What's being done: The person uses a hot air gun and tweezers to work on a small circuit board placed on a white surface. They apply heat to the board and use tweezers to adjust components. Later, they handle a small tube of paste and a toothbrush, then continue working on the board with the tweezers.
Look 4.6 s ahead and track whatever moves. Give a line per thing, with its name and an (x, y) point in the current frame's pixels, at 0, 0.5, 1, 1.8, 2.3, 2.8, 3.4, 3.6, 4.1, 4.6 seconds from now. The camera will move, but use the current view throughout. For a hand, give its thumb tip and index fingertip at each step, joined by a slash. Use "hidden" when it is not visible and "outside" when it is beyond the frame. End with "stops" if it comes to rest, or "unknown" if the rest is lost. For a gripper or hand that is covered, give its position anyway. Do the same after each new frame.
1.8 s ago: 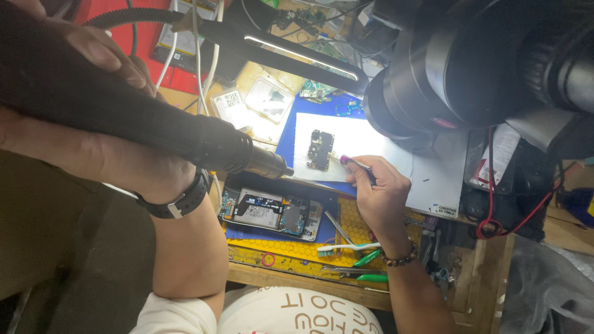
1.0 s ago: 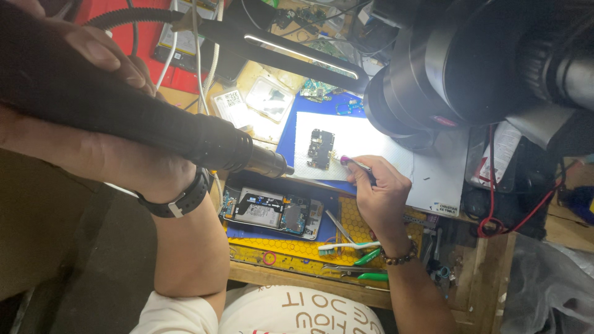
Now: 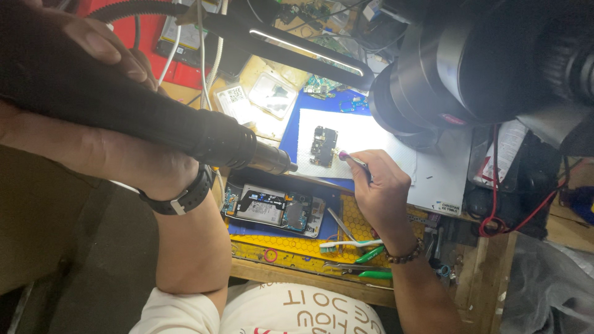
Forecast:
black hot air gun: (135, 108) (133, 104) (132, 105) (210, 143) (243, 162) (272, 152) (390, 125) (400, 107) (400, 103) (395, 97)
small paste tube with purple collar: (352, 160) (350, 159) (350, 164) (409, 233) (380, 229) (390, 223) stops
curved metal tweezers: (351, 266) (351, 266) (351, 266) (351, 266) (351, 266) (352, 272) (353, 280) (355, 280) (390, 181) (387, 167)
left hand: outside/(57, 28) outside/(57, 25) outside/(68, 43) (149, 103)/(187, 98) (166, 174)/(202, 131) (225, 156)/(224, 134) (402, 168)/(377, 106) (418, 155)/(385, 93) (421, 139)/(393, 85) (417, 131)/(389, 94)
right hand: (348, 161)/(352, 155) (346, 159)/(349, 154) (347, 164)/(349, 159) (431, 240)/(431, 226) (417, 239)/(419, 235) (397, 277)/(401, 268) (395, 303)/(396, 293) (402, 301)/(400, 293) (436, 203)/(440, 190) (431, 180)/(434, 169)

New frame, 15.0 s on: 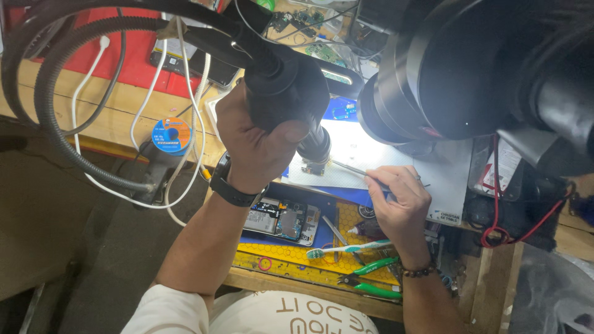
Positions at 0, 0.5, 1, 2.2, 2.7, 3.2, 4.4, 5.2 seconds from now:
black hot air gun: (290, 95) (290, 95) (291, 94) (295, 103) (294, 105) stops
curved metal tweezers: (367, 173) (366, 173) (366, 174) (393, 173) (391, 176) stops
left hand: (306, 132)/(295, 97) (305, 132)/(295, 94) (306, 131)/(295, 94) (307, 145)/(298, 97) (304, 149)/(296, 100) stops
right hand: (370, 178)/(371, 174) (368, 179)/(369, 174) (369, 179)/(370, 174) (394, 178)/(403, 172) (392, 182)/(404, 178) (389, 183)/(402, 183) (390, 182)/(398, 183) (388, 183)/(395, 184)

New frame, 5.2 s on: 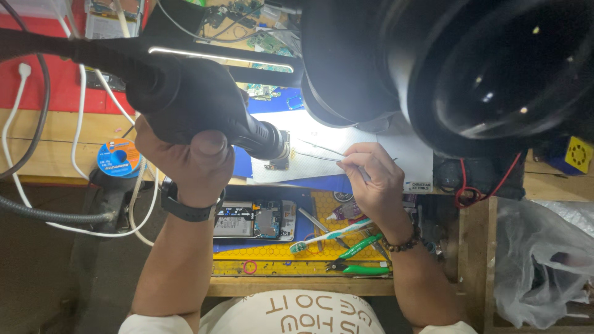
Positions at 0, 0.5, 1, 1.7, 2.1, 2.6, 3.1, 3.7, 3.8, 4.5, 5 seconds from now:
black hot air gun: (200, 104) (198, 104) (197, 105) (196, 98) (191, 95) stops
curved metal tweezers: (341, 158) (341, 158) (339, 157) (325, 156) (317, 157) stops
left hand: (215, 148)/(203, 91) (214, 150)/(201, 89) (212, 147)/(195, 85) (215, 138)/(209, 98) (209, 132)/(198, 86) stops
right hand: (341, 161)/(346, 161) (342, 162)/(347, 162) (339, 161)/(346, 161) (329, 160)/(335, 159) (325, 159)/(329, 157) (322, 159)/(321, 154) stops

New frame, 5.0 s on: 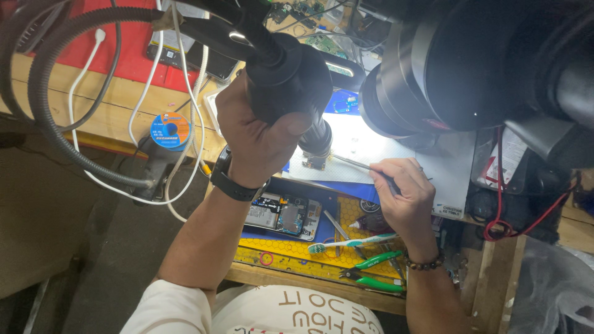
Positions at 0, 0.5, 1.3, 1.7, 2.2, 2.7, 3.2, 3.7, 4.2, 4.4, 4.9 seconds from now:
black hot air gun: (291, 86) (291, 83) (293, 85) (293, 85) (286, 100) (288, 103) stops
curved metal tweezers: (368, 167) (369, 166) (370, 168) (371, 167) (403, 211) (378, 257) (366, 267) (367, 268) (363, 276) (362, 269) (361, 272)
left hand: (307, 125)/(297, 86) (307, 122)/(297, 83) (309, 124)/(298, 81) (309, 124)/(297, 82) (301, 142)/(297, 95) (303, 145)/(295, 88) (302, 149)/(296, 88) (302, 149)/(294, 89) (304, 152)/(296, 84) (304, 150)/(297, 87) (300, 151)/(292, 83)
right hand: (373, 171)/(375, 167) (374, 171)/(375, 167) (377, 172)/(375, 168) (379, 172)/(378, 167) (401, 219)/(405, 208) (378, 265)/(382, 255) (353, 269)/(342, 267) (352, 270)/(344, 275) (352, 279)/(351, 284) (351, 273)/(346, 277) (346, 267)/(344, 277)

